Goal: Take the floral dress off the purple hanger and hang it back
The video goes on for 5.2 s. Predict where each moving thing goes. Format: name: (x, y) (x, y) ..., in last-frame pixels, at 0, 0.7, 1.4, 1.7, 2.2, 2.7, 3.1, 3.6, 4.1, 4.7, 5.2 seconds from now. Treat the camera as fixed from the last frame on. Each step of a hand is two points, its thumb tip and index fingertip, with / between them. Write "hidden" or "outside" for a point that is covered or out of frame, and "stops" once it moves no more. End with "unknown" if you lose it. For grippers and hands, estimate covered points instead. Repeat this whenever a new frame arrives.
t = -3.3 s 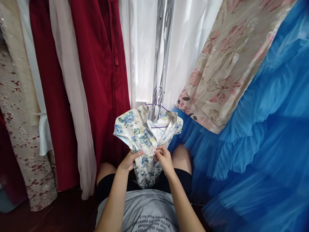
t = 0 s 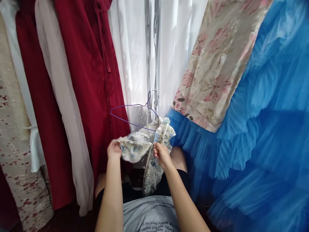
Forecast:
white dress with blue flowers: (150, 153) (151, 174) (169, 165) (160, 153) (153, 152) (152, 148) (149, 148) (108, 189) (154, 157) (155, 148) (152, 149)
purple wire hanger: (141, 114) (141, 114) (141, 114) (141, 114) (141, 114) (141, 114) (144, 114) (98, 143) (150, 119) (160, 112) (159, 115)
right hand: (155, 142)/(156, 148) (153, 157)/(150, 161) (189, 134)/(189, 134) (172, 113)/(174, 113) (164, 116)/(165, 118) (167, 115)/(167, 121) (178, 114)/(176, 116) (143, 141)/(134, 129) (185, 129)/(183, 130) (186, 118)/(183, 118) (198, 131)/(202, 127)

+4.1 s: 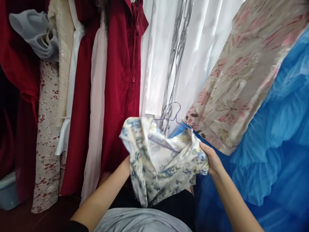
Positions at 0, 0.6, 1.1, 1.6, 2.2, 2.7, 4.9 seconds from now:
white dress with blue flowers: (162, 164) (163, 156) (160, 157) (160, 156) (166, 153) (163, 151) (172, 178)
purple wire hanger: (168, 128) (176, 123) (174, 126) stops
left hand: (150, 137)/(160, 141) (147, 150)/(147, 145) (145, 173)/(144, 165) (151, 181)/(151, 171) (167, 178)/(166, 176) (165, 183)/(170, 184) (176, 150)/(176, 153)
right hand: (196, 144)/(194, 144) (199, 133)/(195, 132) (210, 148)/(215, 145) (164, 170)/(166, 179) (165, 172)/(169, 181) (175, 125)/(176, 128) (175, 157)/(164, 162)

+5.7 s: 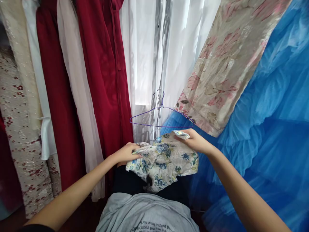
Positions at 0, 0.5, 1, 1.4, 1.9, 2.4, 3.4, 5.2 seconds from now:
white dress with blue flowers: (164, 160) (146, 151) (150, 159) (148, 149) (148, 147) (157, 149) (156, 146) (138, 159)
purple wire hanger: (162, 115) (162, 115) (162, 115) (162, 115) (162, 115) (162, 115) (162, 115) (141, 125)
left hand: (143, 158)/(139, 156) (122, 128)/(118, 129) (127, 144)/(126, 145) (124, 126)/(125, 126) (148, 110)/(147, 110) (145, 116)/(142, 114) (145, 114)/(146, 112) (166, 105)/(166, 119)
right hand: (175, 139)/(180, 143) (164, 129)/(166, 132) (168, 133)/(168, 135) (166, 131)/(168, 136) (164, 132)/(166, 138) (184, 132)/(188, 118) unknown

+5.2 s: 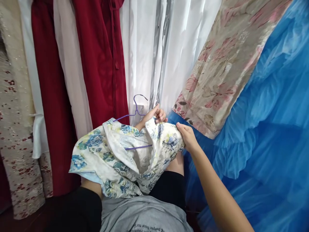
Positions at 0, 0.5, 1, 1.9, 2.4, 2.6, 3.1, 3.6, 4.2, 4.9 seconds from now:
white dress with blue flowers: (133, 160) (145, 140) (146, 146) (145, 144) (147, 143) (148, 144) (147, 145) (147, 143) (152, 164) (163, 155)
purple wire hanger: (137, 126) (151, 104) (149, 115) stops
left hand: (163, 105)/(163, 120) (115, 119)/(129, 122) (136, 150)/(134, 145) (144, 158)/(142, 153) (148, 162)/(147, 165) (146, 162)/(144, 163) (151, 116)/(153, 117) (113, 116)/(114, 118) (151, 137)/(152, 137) unknown
right hand: (176, 123)/(176, 131) (183, 107)/(185, 116) unknown

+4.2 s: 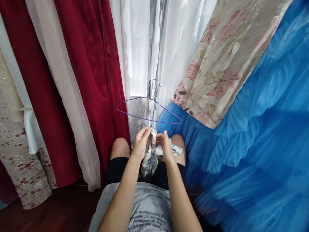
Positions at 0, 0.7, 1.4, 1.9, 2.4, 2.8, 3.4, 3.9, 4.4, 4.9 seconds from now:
white dress with blue flowers: (152, 157) (162, 147) (151, 139) (149, 130) (151, 137) (147, 128) (116, 158) (150, 133) (149, 139) (146, 139)
purple wire hanger: (150, 108) (150, 108) (150, 108) (150, 108) (150, 108) (138, 93) (127, 122) (157, 99) (157, 108) (157, 108)
right hand: (164, 132)/(157, 137) (187, 122)/(189, 124) (167, 110)/(165, 109) (166, 108)/(163, 109) (177, 111)/(172, 117) (175, 93)/(167, 102) (170, 116)/(171, 123) (188, 108)/(187, 114) (185, 137)/(181, 136) (155, 149)/(157, 157)

